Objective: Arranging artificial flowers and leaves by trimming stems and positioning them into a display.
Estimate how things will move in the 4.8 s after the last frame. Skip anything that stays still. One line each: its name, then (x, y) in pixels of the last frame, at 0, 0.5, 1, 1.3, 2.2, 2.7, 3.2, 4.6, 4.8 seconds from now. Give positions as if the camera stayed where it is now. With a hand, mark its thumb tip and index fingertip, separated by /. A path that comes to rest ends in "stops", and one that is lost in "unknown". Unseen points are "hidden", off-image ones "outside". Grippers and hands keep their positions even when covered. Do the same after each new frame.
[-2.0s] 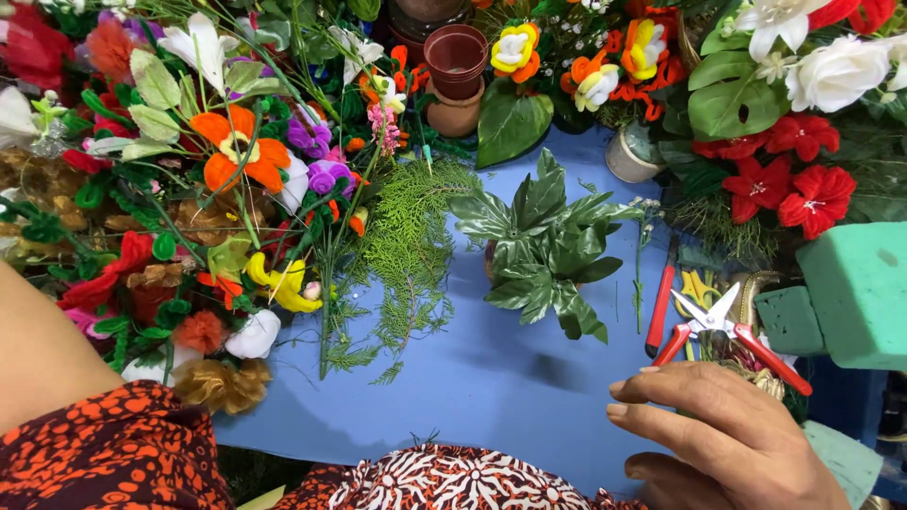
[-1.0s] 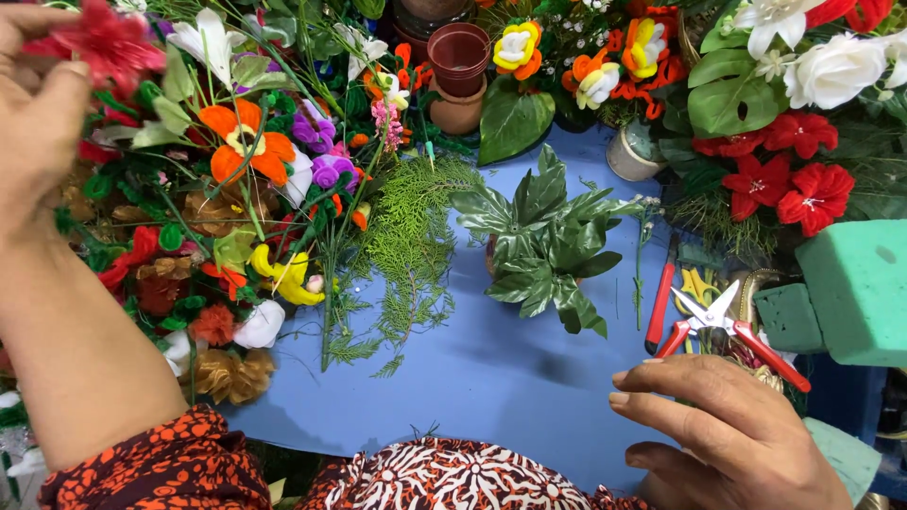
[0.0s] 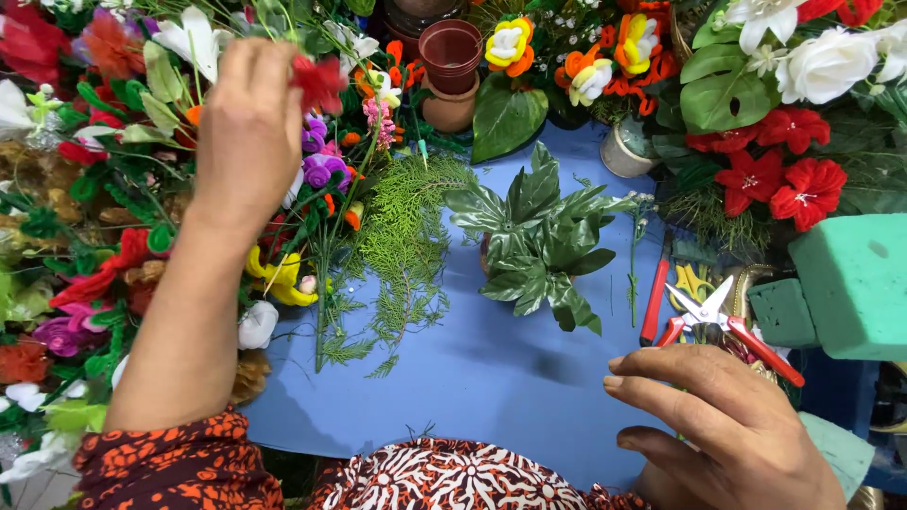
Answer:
red artificial lily with white buds and wire stem: (317, 82) (328, 98) (397, 220) (366, 179) (263, 73) (286, 141) (493, 274) (607, 196) (573, 195)
left hand: (290, 86)/(290, 46) (297, 105)/(315, 54) (420, 262)/(442, 222) (365, 209)/(379, 175) (217, 96)/(222, 92) (217, 129)/(218, 126) (468, 233)/(474, 238) (574, 288)/(599, 216) (602, 268)/(604, 240)
right hand: (621, 441)/(614, 384) (612, 396)/(606, 346) (569, 379)/(561, 332) (583, 378)/(577, 332) (599, 360)/(594, 317) (607, 341)/(615, 295) (621, 308)/(624, 268) (601, 250)/(603, 249) (571, 251)/(572, 252)

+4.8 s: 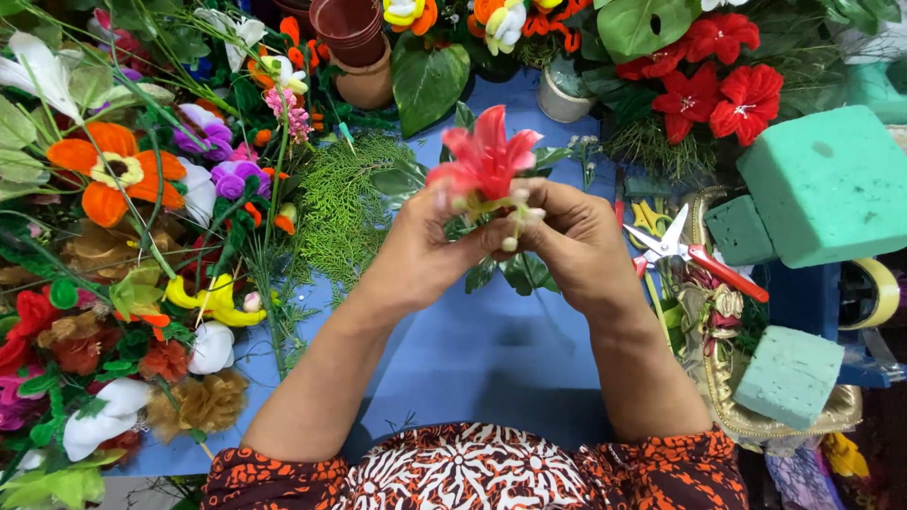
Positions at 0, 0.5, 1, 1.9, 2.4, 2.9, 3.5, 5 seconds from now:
red artificial lily with white buds and wire stem: (489, 162) (418, 146) (413, 131) (414, 131) (416, 119) (408, 117) (402, 124) (403, 127)
left hand: (530, 235)/(526, 205) (470, 189)/(497, 183) (462, 178)/(489, 184) (456, 175)/(496, 192) (446, 174)/(479, 202) (440, 173)/(477, 197) (458, 171)/(491, 186) (469, 166)/(503, 181)
right hand: (502, 221)/(504, 222) (507, 224)/(490, 223) (524, 220)/(504, 221) (529, 221)/(513, 224) (519, 239)/(512, 247) (518, 233)/(502, 228) (522, 222)/(501, 214) (527, 213)/(509, 225)

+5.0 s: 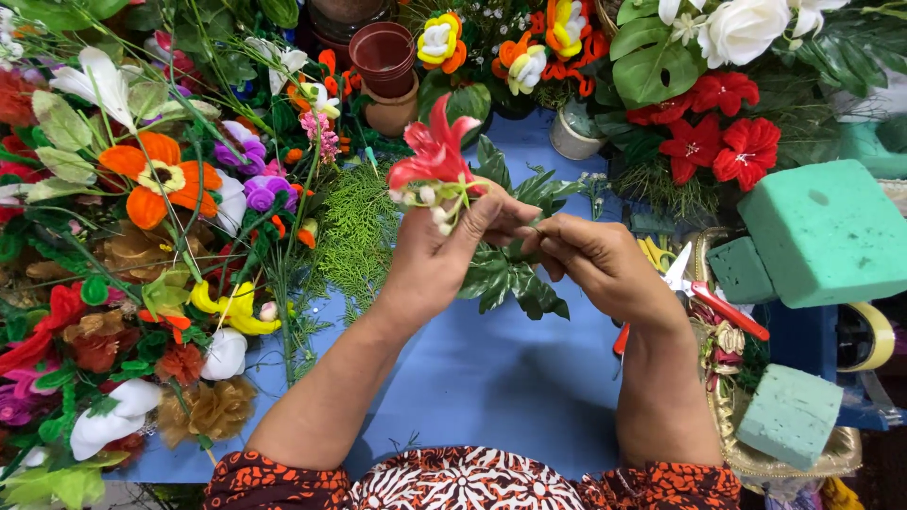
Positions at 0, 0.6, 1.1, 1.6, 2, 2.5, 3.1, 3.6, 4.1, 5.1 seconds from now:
red artificial lily with white buds and wire stem: (437, 156) (444, 145) (462, 155) (468, 189) (416, 143) (363, 119) (389, 155) (430, 184) (393, 142) (474, 148)
left hand: (499, 194)/(528, 210) (495, 190)/(514, 206) (518, 207)/(527, 201) (524, 225)/(536, 221) (480, 179)/(506, 190) (432, 145)/(459, 156) (460, 168)/(489, 179) (493, 197)/(510, 200) (460, 168)/(490, 184) (515, 209)/(530, 221)
right hand: (544, 241)/(526, 252) (527, 247)/(510, 259) (529, 253)/(515, 270) (539, 252)/(526, 272) (546, 243)/(526, 251) (643, 185)/(624, 168) (590, 188)/(562, 172) (593, 186)/(580, 168) (597, 250)/(580, 230) (541, 293)/(532, 289)

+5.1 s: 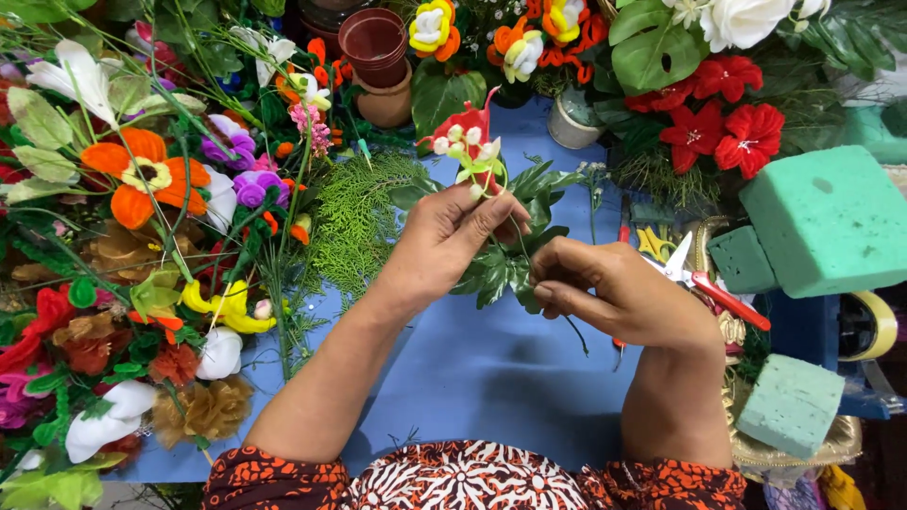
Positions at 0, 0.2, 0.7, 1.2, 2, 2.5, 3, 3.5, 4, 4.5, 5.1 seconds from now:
red artificial lily with white buds and wire stem: (468, 137) (485, 147) (505, 165) (521, 171) (494, 161) (543, 129) (639, 64) (592, 110) (574, 132) (609, 135) (648, 126)
small pot of glossy green leaves: (503, 238) (503, 238) (503, 238) (503, 238) (503, 238) (503, 238) (503, 238) (495, 235) (471, 240) (476, 236) (479, 237)
left hand: (511, 201)/(527, 214) (525, 216)/(535, 219) (538, 228)/(542, 230) (546, 231)/(556, 227) (534, 223)/(537, 241) (473, 187)/(482, 160) (455, 191)/(443, 144) (412, 187)/(416, 180) (421, 223)/(417, 224) (424, 235)/(426, 224) (413, 232)/(389, 193)
right hand: (539, 287)/(530, 283) (540, 280)/(530, 277) (533, 275)/(544, 285) (526, 279)/(549, 289) (539, 267)/(545, 286) (575, 234)/(563, 244) (611, 173)/(595, 179) (574, 201)/(561, 209) (543, 220)/(532, 225) (564, 220)/(553, 224) (585, 217)/(572, 215)

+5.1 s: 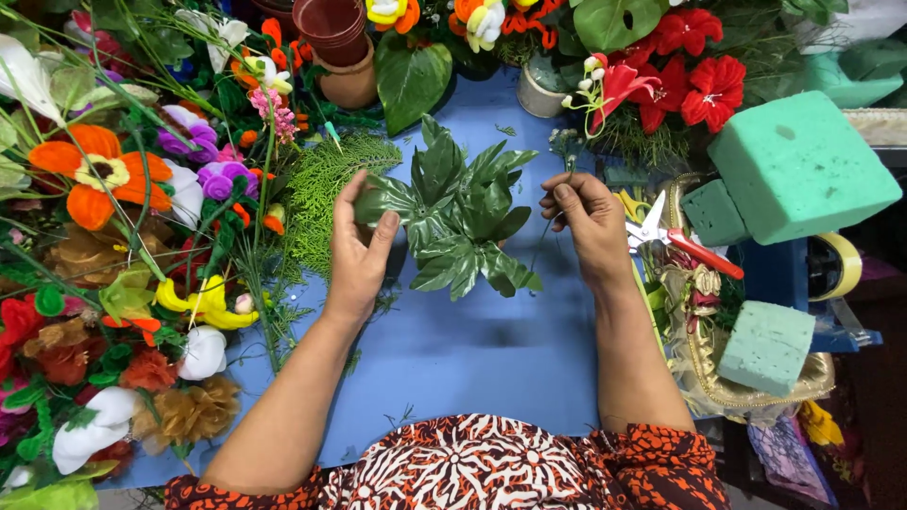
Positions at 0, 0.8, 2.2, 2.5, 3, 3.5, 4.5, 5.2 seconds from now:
red artificial lily with white buds and wire stem: (615, 88) (698, 91) (699, 102) (779, 109) (779, 98) (672, 71) (635, 80) (645, 89)
left hand: (391, 213)/(363, 176) (461, 299)/(456, 224) (466, 287)/(454, 213) (459, 292)/(448, 220) (492, 314)/(505, 278) (484, 305)/(515, 286) (503, 324)/(532, 297) (333, 176)/(343, 145)
right hand: (560, 185)/(548, 184) (602, 179)/(591, 173) (599, 179)/(582, 177) (641, 179)/(622, 177) (591, 214)/(570, 220) (568, 195)/(540, 199) (555, 211)/(531, 224) (604, 181)/(586, 186)

